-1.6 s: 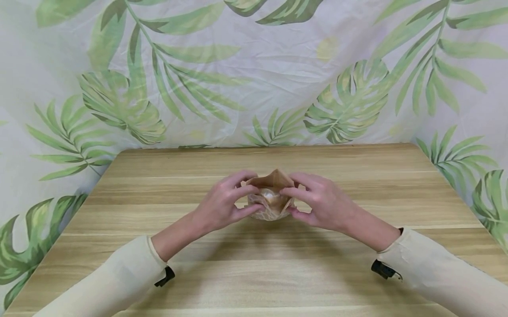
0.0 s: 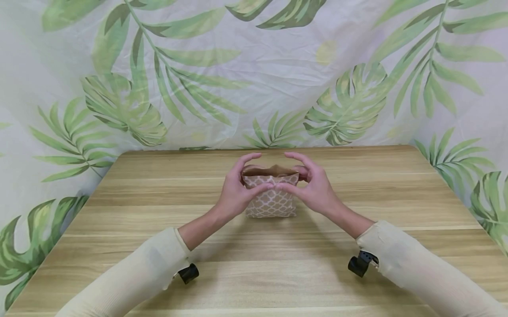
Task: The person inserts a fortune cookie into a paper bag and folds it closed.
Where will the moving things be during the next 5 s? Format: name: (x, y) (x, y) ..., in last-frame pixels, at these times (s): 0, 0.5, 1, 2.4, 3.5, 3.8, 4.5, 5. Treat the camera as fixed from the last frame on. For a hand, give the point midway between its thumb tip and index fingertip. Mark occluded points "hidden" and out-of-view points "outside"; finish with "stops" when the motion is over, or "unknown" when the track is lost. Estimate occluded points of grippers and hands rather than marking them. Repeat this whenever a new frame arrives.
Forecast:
patterned brown paper bag: (271, 194) (272, 199) (274, 206) (276, 217) (276, 221) stops
left hand: (257, 170) (258, 169) (261, 175) (262, 183) (260, 187) (259, 189) stops
right hand: (272, 170) (272, 169) (272, 172) (275, 181) (278, 187) stops

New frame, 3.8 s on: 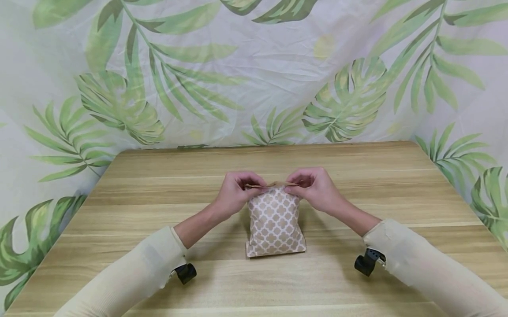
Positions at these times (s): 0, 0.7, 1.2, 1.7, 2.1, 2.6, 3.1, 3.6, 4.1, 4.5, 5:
left hand: (257, 187) (253, 188) (254, 188) (267, 187) (268, 188) (264, 189) (255, 186) (252, 185) (252, 178) (267, 181) (279, 184)
right hand: (277, 186) (279, 188) (278, 187) (277, 186) (274, 186) (276, 187) (281, 185) stops

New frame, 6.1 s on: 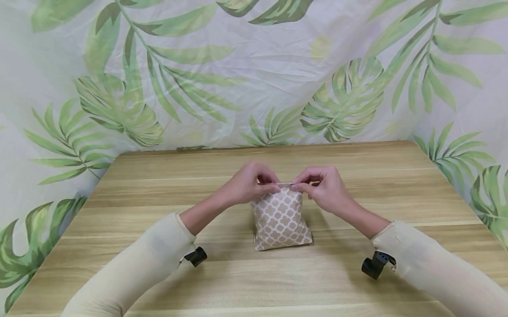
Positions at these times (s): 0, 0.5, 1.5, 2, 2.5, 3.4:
left hand: (271, 188) (265, 188) (254, 186) (254, 188) (251, 184) unknown

